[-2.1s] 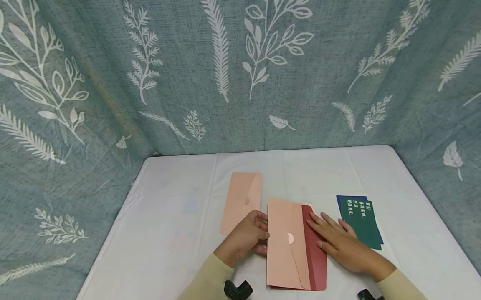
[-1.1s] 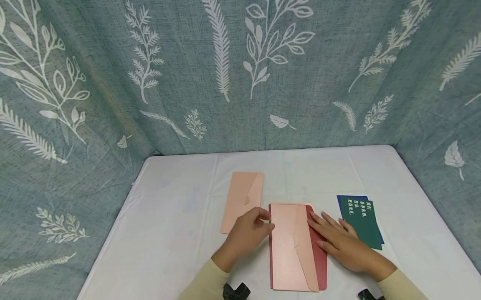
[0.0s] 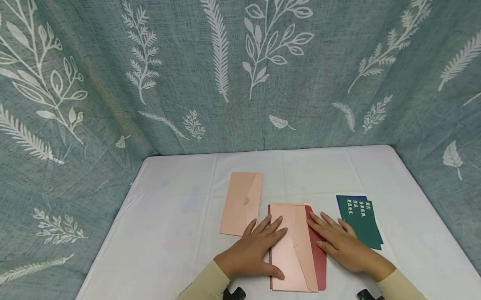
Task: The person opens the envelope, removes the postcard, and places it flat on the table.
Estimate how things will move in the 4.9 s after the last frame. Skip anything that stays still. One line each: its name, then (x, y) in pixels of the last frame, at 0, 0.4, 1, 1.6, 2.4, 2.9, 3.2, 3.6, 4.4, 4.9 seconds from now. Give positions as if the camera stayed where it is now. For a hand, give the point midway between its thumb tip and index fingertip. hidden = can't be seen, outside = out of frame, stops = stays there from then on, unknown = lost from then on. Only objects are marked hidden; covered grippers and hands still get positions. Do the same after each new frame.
right hand: (298, 228) (298, 228) (297, 228) (292, 228) (276, 240) (276, 240) unknown

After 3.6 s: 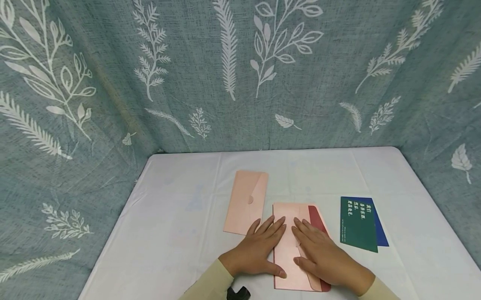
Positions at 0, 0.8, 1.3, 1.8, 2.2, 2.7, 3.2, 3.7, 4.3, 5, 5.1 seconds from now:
right hand: (281, 239) (283, 238) (285, 237) (290, 236) (296, 235) (306, 232) (307, 236) stops

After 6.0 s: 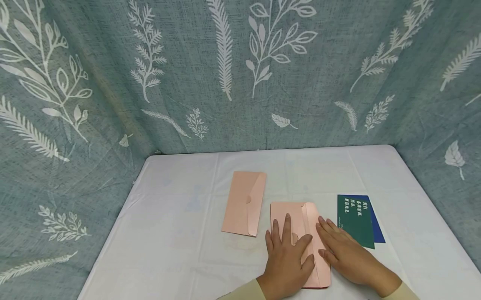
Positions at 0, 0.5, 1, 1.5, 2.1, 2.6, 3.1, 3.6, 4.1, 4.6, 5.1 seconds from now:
right hand: (305, 234) (305, 234) (306, 230) (297, 227) stops

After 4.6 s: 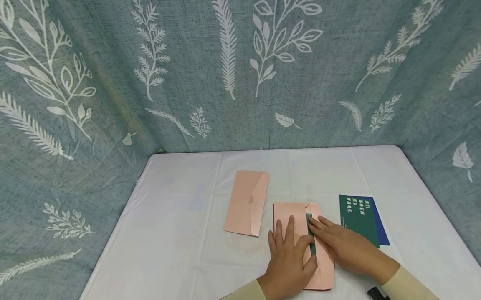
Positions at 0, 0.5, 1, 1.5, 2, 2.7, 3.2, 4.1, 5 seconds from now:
right hand: (301, 231) (303, 230) (304, 230) (306, 230) (309, 229) (311, 229) (313, 229) (316, 229) (325, 212)

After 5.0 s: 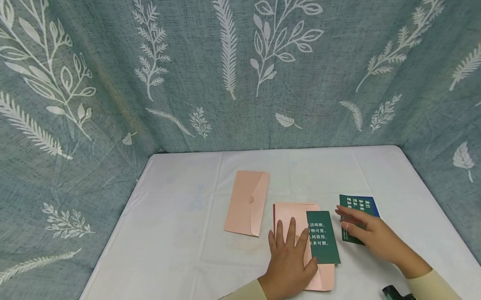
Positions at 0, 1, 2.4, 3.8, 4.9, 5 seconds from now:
green postcard with white text: (322, 237) (322, 236) (322, 236) (334, 230) (347, 224) (348, 223)
right hand: (326, 212) (320, 218) (320, 220) (337, 216) (348, 212) (350, 212)

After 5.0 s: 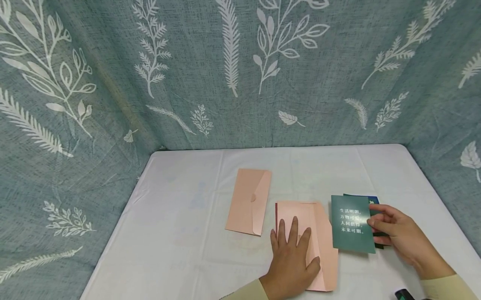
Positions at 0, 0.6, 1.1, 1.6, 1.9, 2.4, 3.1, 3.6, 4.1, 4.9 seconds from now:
green postcard with white text: (352, 223) (360, 221) (365, 221) (367, 222) (365, 220) (363, 220) (357, 219) stops
right hand: (353, 212) (363, 210) (368, 211) (369, 211) (366, 209) (368, 208) (370, 208) (364, 203) (341, 208) (312, 224)

